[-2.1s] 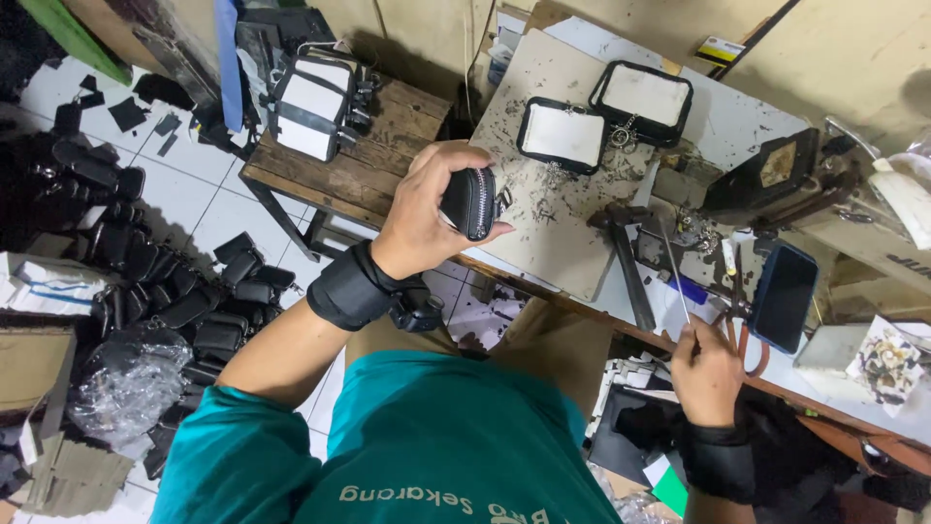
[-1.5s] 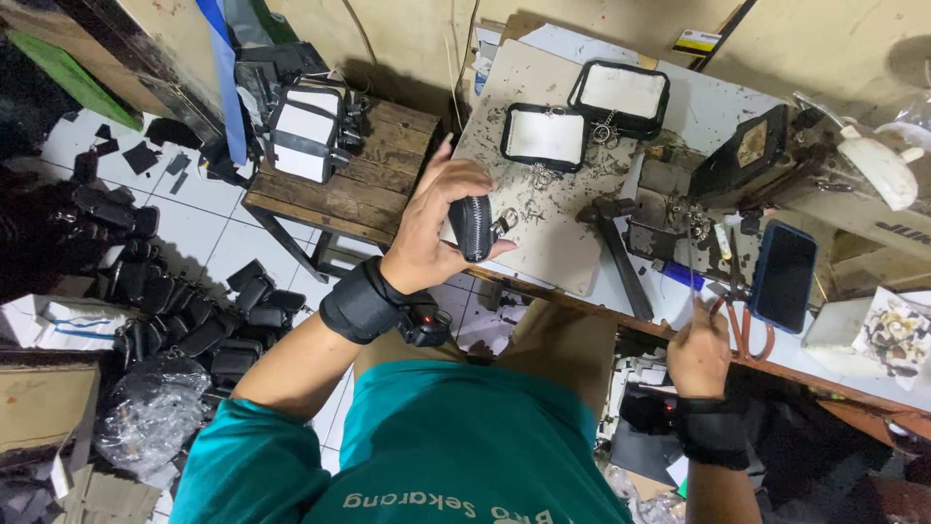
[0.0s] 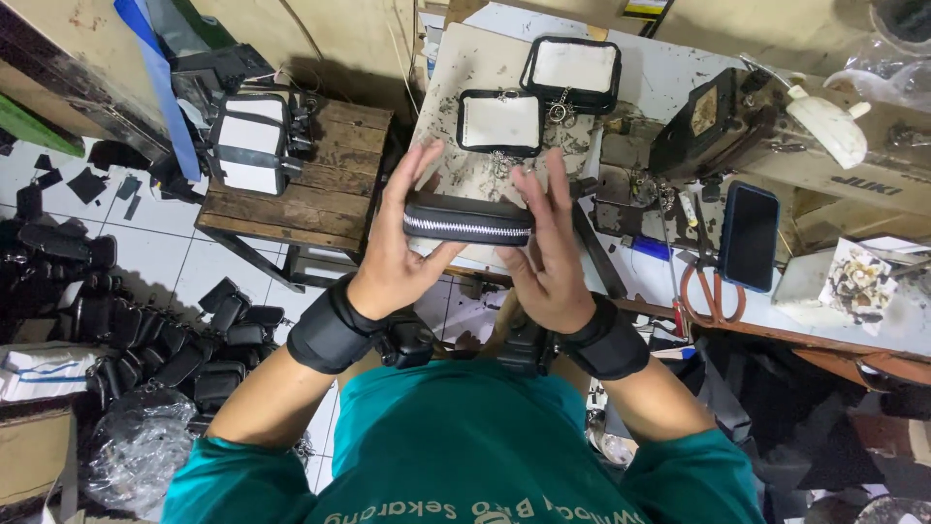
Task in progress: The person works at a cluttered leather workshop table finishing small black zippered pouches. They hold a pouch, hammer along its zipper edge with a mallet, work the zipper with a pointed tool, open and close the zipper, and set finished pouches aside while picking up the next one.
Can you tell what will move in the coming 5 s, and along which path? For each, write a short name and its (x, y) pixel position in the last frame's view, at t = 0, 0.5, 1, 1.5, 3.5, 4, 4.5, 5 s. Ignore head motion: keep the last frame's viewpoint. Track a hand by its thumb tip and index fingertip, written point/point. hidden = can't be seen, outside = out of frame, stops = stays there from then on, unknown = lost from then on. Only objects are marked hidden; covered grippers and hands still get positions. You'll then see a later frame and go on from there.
closed black zippered pouch: (467, 223) (472, 231) (475, 221) (665, 317) hidden hidden hidden hidden
open black pouch with white lining: (250, 144) (250, 144) (250, 144) (250, 144) (250, 144) (250, 144) (250, 144) (404, 122)
left hand: (469, 236)/(411, 142) (473, 248)/(401, 160) (483, 257)/(400, 157) (555, 311)/(558, 211) (383, 184)/(363, 182) (431, 199)/(432, 165) (414, 160)/(406, 123) (385, 154)/(355, 132)
right hand: (510, 242)/(531, 173) (492, 250)/(543, 178) (492, 253)/(535, 170) (682, 338)/(701, 311) (641, 462)/(640, 464) (674, 476)/(675, 466) (652, 402)/(650, 388) (644, 361)/(638, 353)

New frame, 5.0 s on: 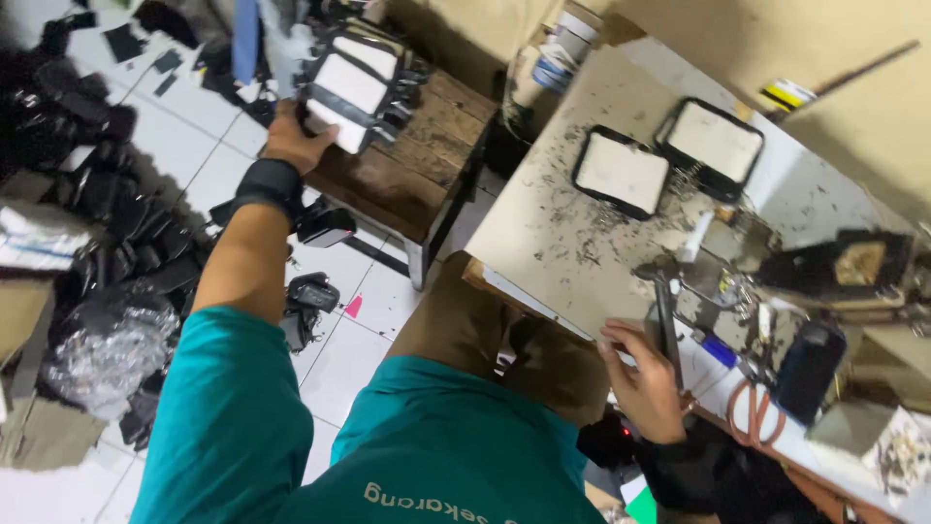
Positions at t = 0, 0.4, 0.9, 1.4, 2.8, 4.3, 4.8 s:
open black pouch with white lining: (349, 90) (259, 128) (427, 230) (456, 263) (502, 242) (509, 249) (511, 247)
dark metal hammer: (665, 311) (665, 311) (620, 247) (647, 260) (655, 259) stops
left hand: (334, 128)/(297, 104) (246, 156)/(229, 157) (383, 226)/(391, 213) (430, 252)/(437, 239) (474, 265)/(475, 237) (508, 277)/(499, 272) (502, 272)/(500, 267)
right hand: (606, 345)/(602, 335) (606, 288)/(606, 272) (624, 273)/(627, 241) (642, 279)/(647, 249) (528, 290)/(515, 287) (511, 281)/(526, 276) (518, 268)/(529, 272)

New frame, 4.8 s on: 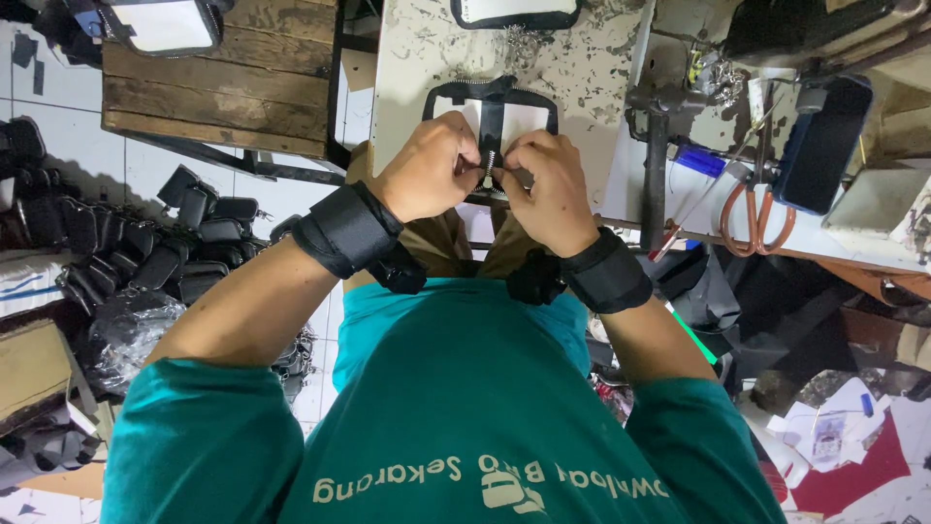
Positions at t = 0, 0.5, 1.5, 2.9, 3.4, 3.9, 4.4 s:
left hand: (479, 174)/(477, 167) (480, 165)/(474, 164) (461, 164)/(483, 155) (480, 83)/(486, 79) (478, 99)/(490, 103) (474, 110)/(481, 113) (463, 113)/(483, 114)
right hand: (498, 170)/(511, 175) (498, 163)/(509, 170) (523, 164)/(507, 152) (531, 97)/(522, 104) (522, 105)/(517, 116) (524, 119)/(519, 130) (518, 125)/(509, 130)

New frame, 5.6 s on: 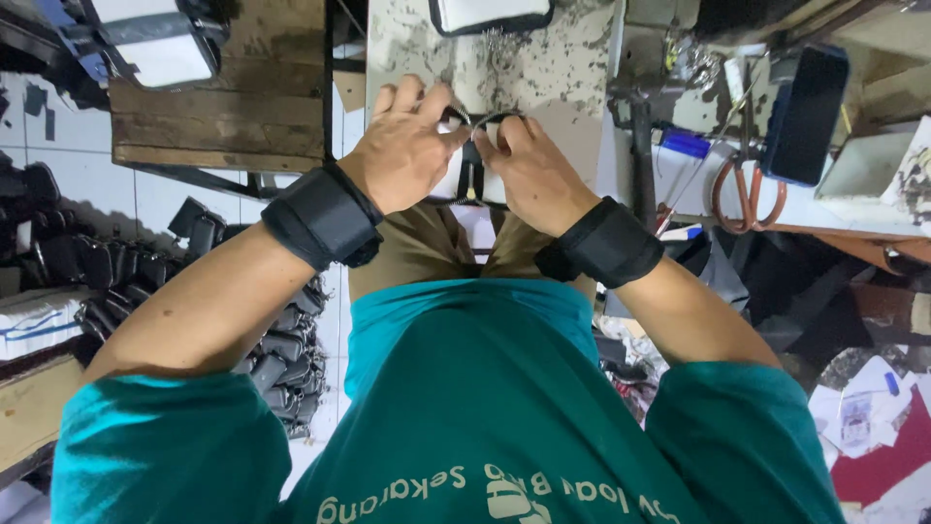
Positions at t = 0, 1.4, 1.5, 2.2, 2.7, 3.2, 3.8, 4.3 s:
dark metal hammer: (643, 151) (498, 143) (499, 148) (509, 148) (518, 174) (497, 180) (496, 182) (516, 176)
left hand: (449, 153)/(463, 126) (434, 149)/(424, 111) (434, 149)/(424, 110) (433, 144)/(422, 115) (431, 140)/(420, 109) (430, 142)/(421, 111) (428, 142)/(417, 112) (427, 151)/(419, 112)
right hand: (505, 156)/(478, 136) (516, 172)/(507, 131) (514, 176)/(506, 133) (529, 184)/(522, 133) (541, 214)/(533, 164) (516, 218)/(508, 166) (517, 214)/(509, 163) (537, 201)/(523, 158)

